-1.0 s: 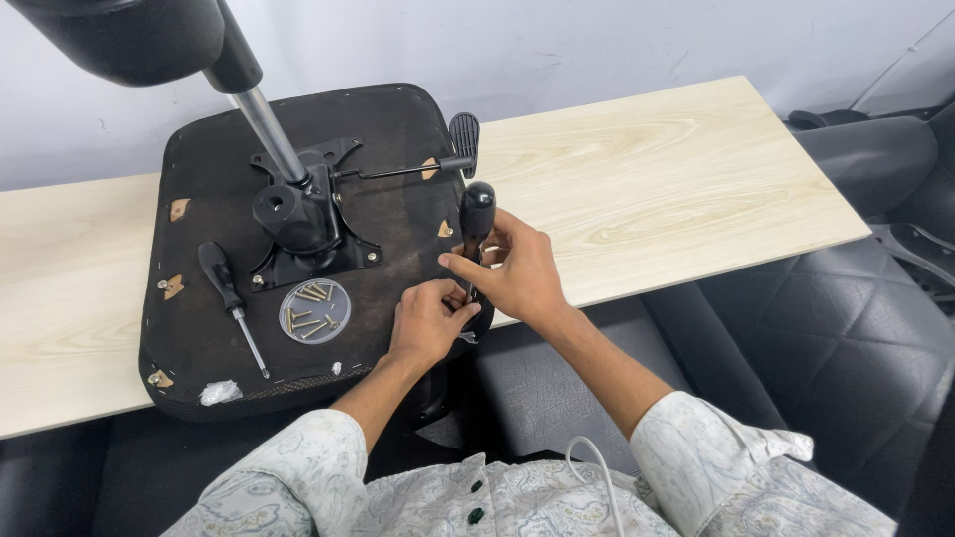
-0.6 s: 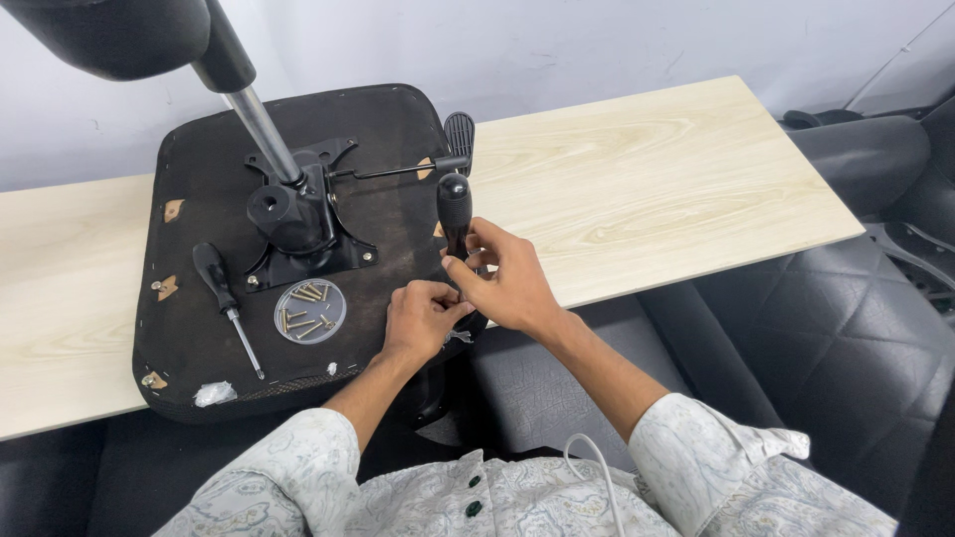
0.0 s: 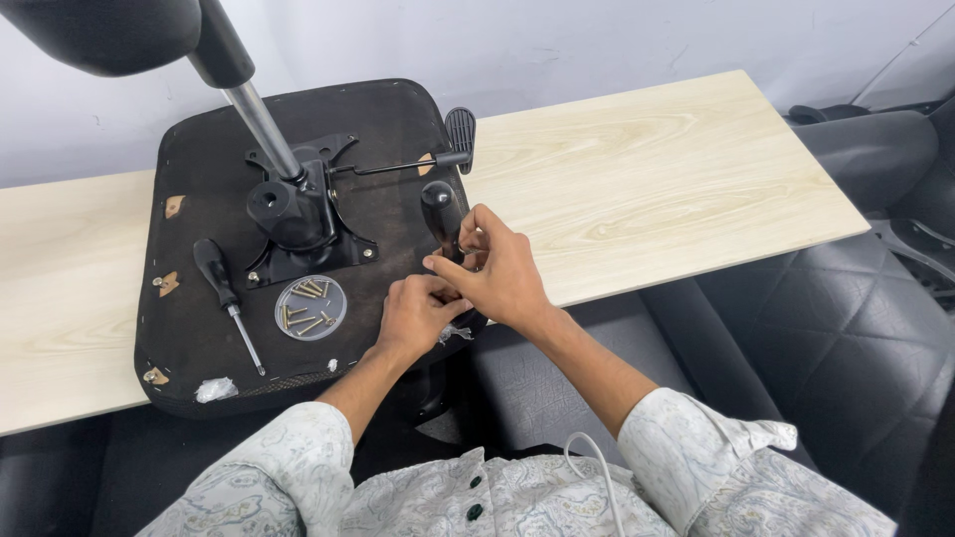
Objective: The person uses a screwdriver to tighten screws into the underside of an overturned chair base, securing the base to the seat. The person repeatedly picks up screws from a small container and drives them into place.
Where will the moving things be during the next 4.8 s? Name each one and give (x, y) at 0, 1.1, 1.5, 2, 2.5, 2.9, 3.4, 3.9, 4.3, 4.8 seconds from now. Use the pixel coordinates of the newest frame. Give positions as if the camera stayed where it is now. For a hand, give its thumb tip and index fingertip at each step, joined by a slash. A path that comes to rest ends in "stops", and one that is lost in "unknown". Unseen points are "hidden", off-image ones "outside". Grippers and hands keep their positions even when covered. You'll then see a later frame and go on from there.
black-handled screwdriver: (446, 234) (459, 218) (448, 236) (498, 224) (487, 276) (497, 282) (497, 285) (474, 272) (420, 253) (378, 258)
left hand: (467, 305)/(456, 302) (470, 304)/(457, 297) (465, 305)/(453, 301) (480, 330)/(459, 297) (465, 308)/(458, 300) (467, 308)/(460, 303) (468, 309)/(463, 303) (464, 309)/(459, 296) (396, 282)/(395, 271) (386, 299)/(381, 281)
right hand: (430, 264)/(467, 253) (453, 256)/(447, 230) (430, 264)/(465, 258) (469, 237)/(486, 246) (471, 294)/(475, 302) (481, 298)/(472, 302) (477, 298)/(472, 304) (471, 283)/(472, 300) (405, 258)/(426, 244) (373, 273)/(398, 250)

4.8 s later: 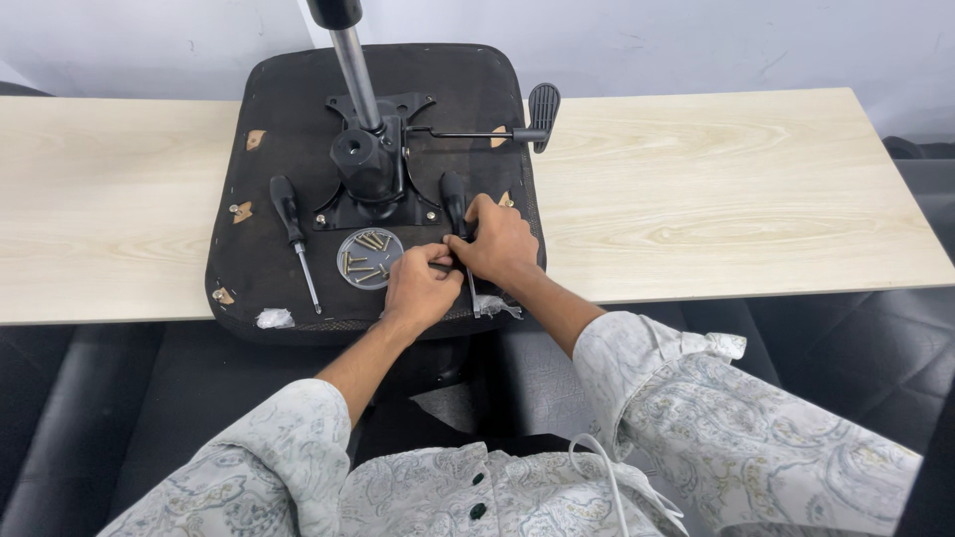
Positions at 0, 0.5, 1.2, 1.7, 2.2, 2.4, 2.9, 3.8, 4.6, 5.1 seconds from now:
screwdriver with black ribbed handle: (295, 236) (295, 236) (299, 243) (348, 208) (500, 199) (544, 199) (559, 212) (535, 209) (524, 215) (532, 208)
left hand: (457, 271)/(454, 251) (352, 247)/(342, 241) (324, 267)/(322, 280) (373, 261)/(374, 261) (488, 262)/(483, 257) (530, 292)/(521, 267) (525, 291)/(523, 281) (524, 289)/(523, 278) (534, 287)/(522, 285) (535, 286)/(525, 285)
right hand: (448, 243)/(475, 224) (404, 238)/(417, 233) (339, 277)/(348, 266) (344, 234)/(363, 222) (480, 208)/(490, 206) (526, 198)/(527, 197) (543, 217)/(542, 207) (517, 232)/(535, 224) (509, 237)/(541, 230) (523, 231)/(521, 218)

